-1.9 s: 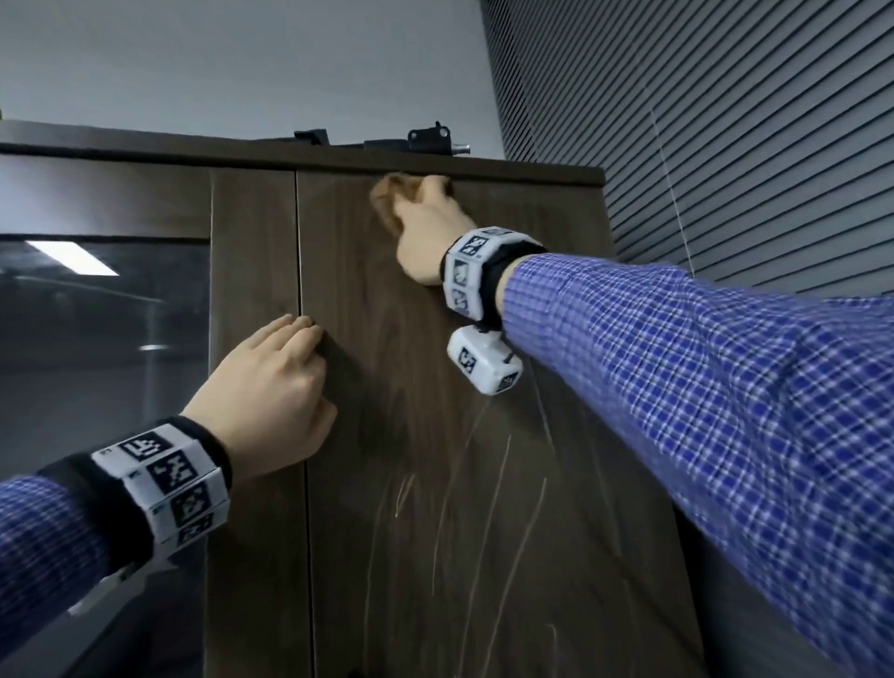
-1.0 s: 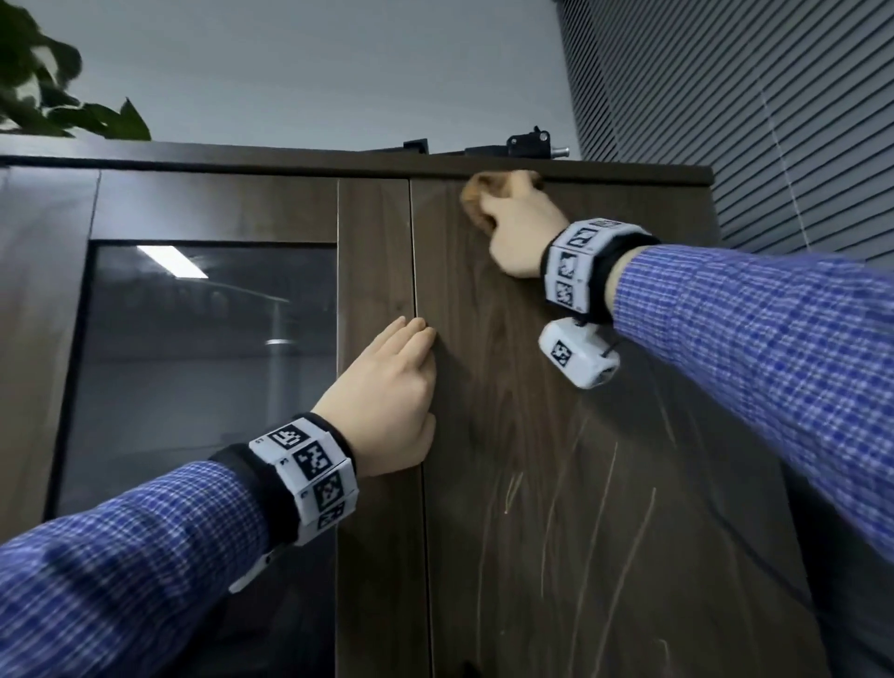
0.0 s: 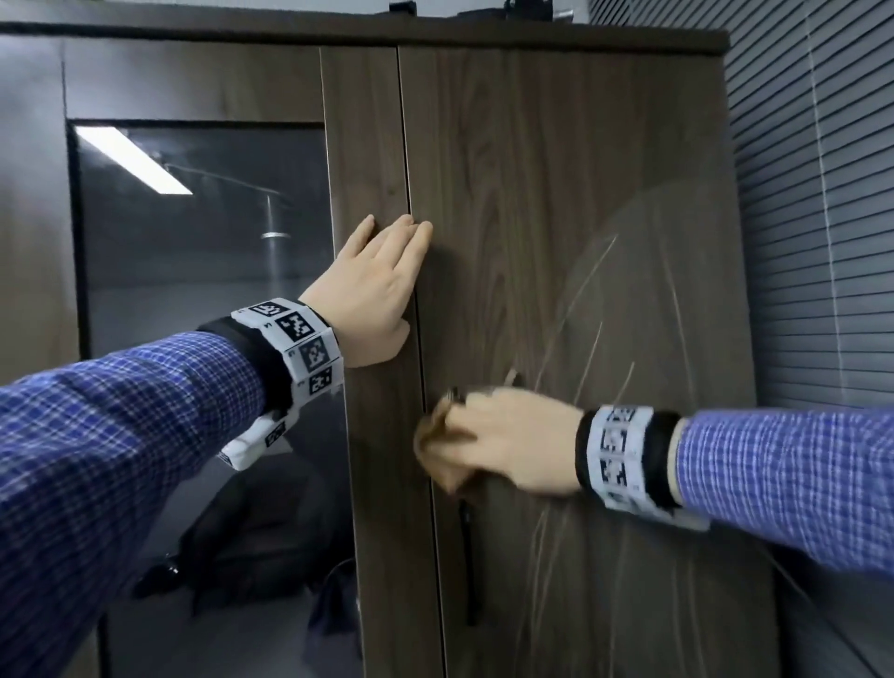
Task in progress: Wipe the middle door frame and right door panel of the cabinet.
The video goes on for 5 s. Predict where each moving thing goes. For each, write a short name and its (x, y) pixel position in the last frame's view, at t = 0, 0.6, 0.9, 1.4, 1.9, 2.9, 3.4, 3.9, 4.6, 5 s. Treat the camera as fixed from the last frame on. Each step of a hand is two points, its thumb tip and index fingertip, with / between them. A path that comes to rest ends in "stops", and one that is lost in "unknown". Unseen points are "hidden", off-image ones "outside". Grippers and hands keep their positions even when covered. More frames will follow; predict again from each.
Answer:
orange-brown cleaning cloth: (446, 445) (480, 329) (504, 506) (577, 214) (575, 479) (613, 321) (671, 406) (660, 274) (699, 436) (638, 321)
left hand: (390, 321)/(418, 230) (406, 325)/(415, 266) (485, 337)/(480, 256) (501, 346)/(487, 284) (504, 340)/(495, 279) (570, 342)/(538, 280) (584, 339)/(545, 280) (585, 339)/(544, 278) (580, 338)/(545, 272) (568, 341)/(547, 264)
right hand: (488, 446)/(434, 438) (510, 360)/(471, 339) (554, 530)/(500, 505) (600, 249)/(561, 225) (617, 483)/(564, 470) (637, 337)/(599, 328) (695, 421)/(661, 408) (684, 292)/(647, 283) (715, 459)/(690, 441) (657, 350)/(625, 325)

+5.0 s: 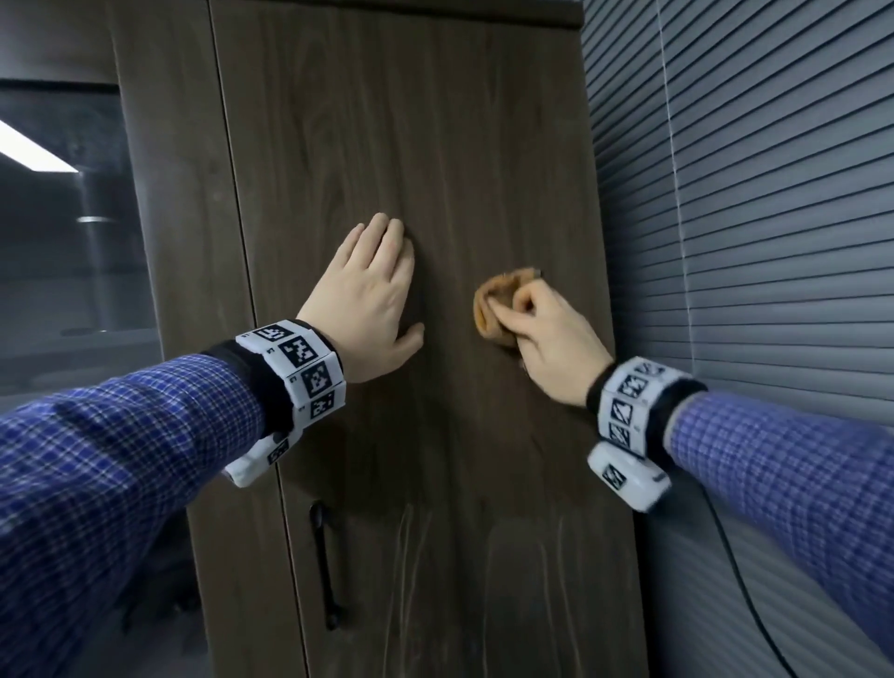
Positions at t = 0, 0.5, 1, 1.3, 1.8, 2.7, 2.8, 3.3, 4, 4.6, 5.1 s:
orange-brown cleaning cloth: (500, 303) (396, 631) (366, 600) outside outside (426, 530) (428, 535) outside outside (551, 625) (566, 464)
left hand: (423, 327)/(401, 246) (379, 477)/(370, 390) (346, 588)/(320, 486) (340, 587)/(322, 486) (336, 582)/(319, 486) (383, 627)/(381, 518) (387, 627)/(384, 519) (389, 623)/(383, 519) (431, 619)/(423, 518) stops
right hand: (518, 332)/(489, 307) (451, 664)/(397, 635) (403, 628)/(357, 600) outside outside (455, 558)/(416, 531) (455, 558)/(419, 533) outside outside (574, 632)/(540, 620) (593, 485)/(563, 459)

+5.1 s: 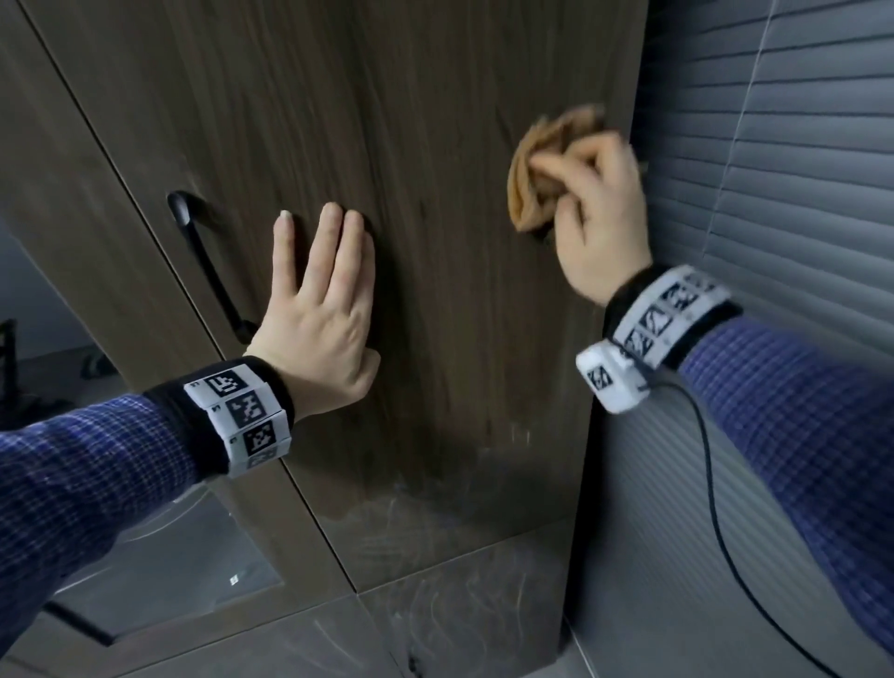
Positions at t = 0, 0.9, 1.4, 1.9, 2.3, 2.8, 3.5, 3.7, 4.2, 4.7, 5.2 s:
orange-brown cleaning cloth: (543, 168) (496, 290) (413, 443) (365, 574) (330, 496) (373, 545) (430, 484) (438, 484) (467, 457) (493, 533) (530, 449)
left hand: (370, 346)/(356, 237) (369, 349)/(357, 240) (327, 464)/(328, 376) (297, 510)/(312, 456) (282, 523)/(306, 480) (316, 553)/(313, 494) (325, 554)/(312, 494) (331, 554)/(313, 494) (396, 548)/(382, 495) (396, 547)/(380, 494) (422, 540)/(380, 493)
right hand: (574, 196)/(540, 161) (518, 315)/(495, 289) (440, 456)/(407, 438) (403, 586)/(365, 574) (352, 507)/(320, 497) (392, 547)/(369, 537) (437, 497)/(434, 483) (453, 494)/(435, 492) (473, 471)/(462, 450) (509, 541)/(483, 532) (538, 463)/(522, 454)

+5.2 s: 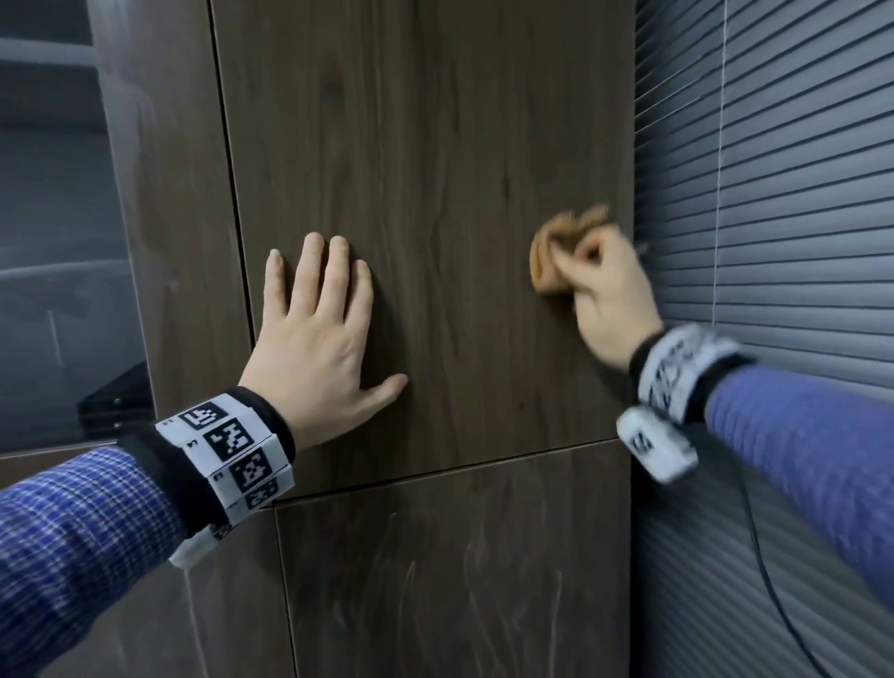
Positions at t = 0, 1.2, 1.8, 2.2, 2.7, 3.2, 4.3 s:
orange-brown cleaning cloth: (560, 249) (418, 534) (326, 533) (321, 588) outside outside outside
left hand: (402, 380)/(351, 271) (275, 608)/(272, 509) (249, 640)/(262, 541) (248, 638)/(261, 541) (248, 640)/(262, 539) outside/(309, 604) outside/(375, 600)
right hand: (572, 276)/(549, 264) (429, 568)/(411, 532) (352, 567)/(320, 526) (359, 608)/(318, 572) outside outside outside

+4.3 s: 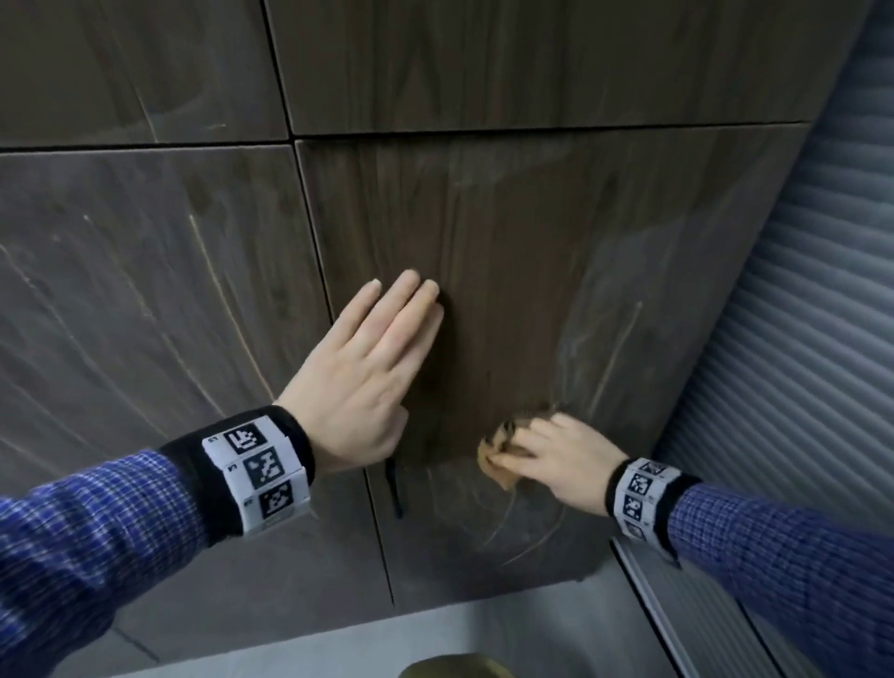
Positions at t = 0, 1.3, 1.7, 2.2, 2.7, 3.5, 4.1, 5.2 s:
orange-brown cleaning cloth: (501, 454) (610, 374) (686, 288) (456, 188) (649, 186) (663, 308) (480, 440) (419, 463)
left hand: (387, 401)/(423, 300) (389, 351)/(439, 264) (390, 345)/(439, 267) (376, 357)/(426, 274) (385, 389)/(423, 292) (381, 450)/(422, 370) (390, 489)/(393, 485) (388, 500)/(367, 508)
right hand: (552, 472)/(502, 456) (623, 370)/(596, 358) (668, 312)/(669, 307) (484, 227)/(443, 176) (670, 231)/(648, 179) (674, 328)/(666, 296) (503, 464)/(470, 436) (450, 482)/(409, 456)

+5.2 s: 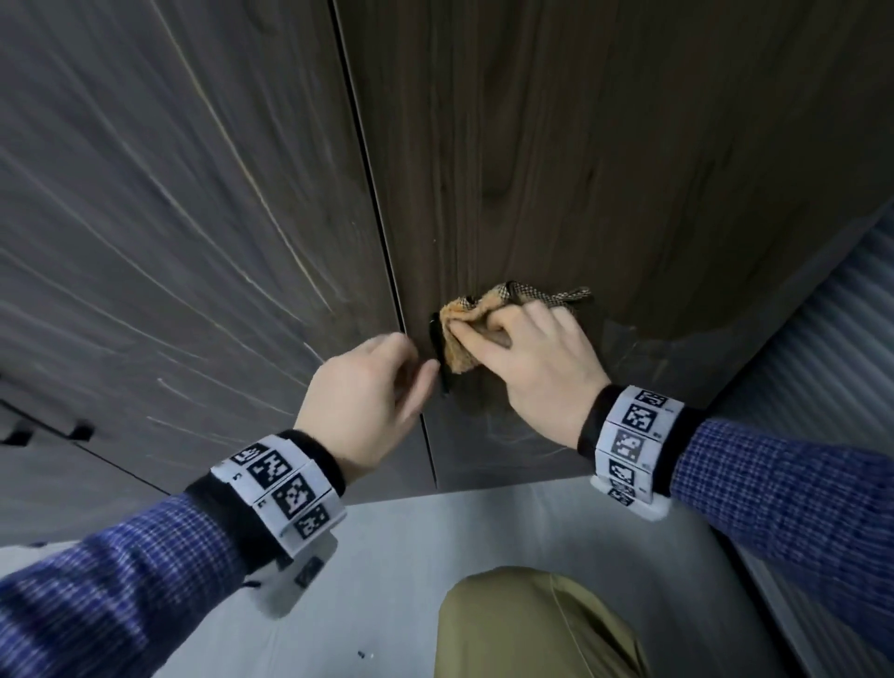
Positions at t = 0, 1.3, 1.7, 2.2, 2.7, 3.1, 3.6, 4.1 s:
orange-brown cleaning cloth: (472, 324) (514, 422) (485, 427) (552, 356) (634, 300) (679, 366) (678, 405) (756, 318)
left hand: (433, 363)/(407, 373) (456, 331)/(406, 372) (454, 345)/(412, 381) stops
right hand: (510, 350)/(459, 314) (575, 461)/(515, 425) (534, 455)/(494, 437) (598, 376)/(548, 360) (672, 311)/(624, 296) (715, 364)/(678, 354) (711, 422)/(684, 405) (787, 334)/(774, 307)

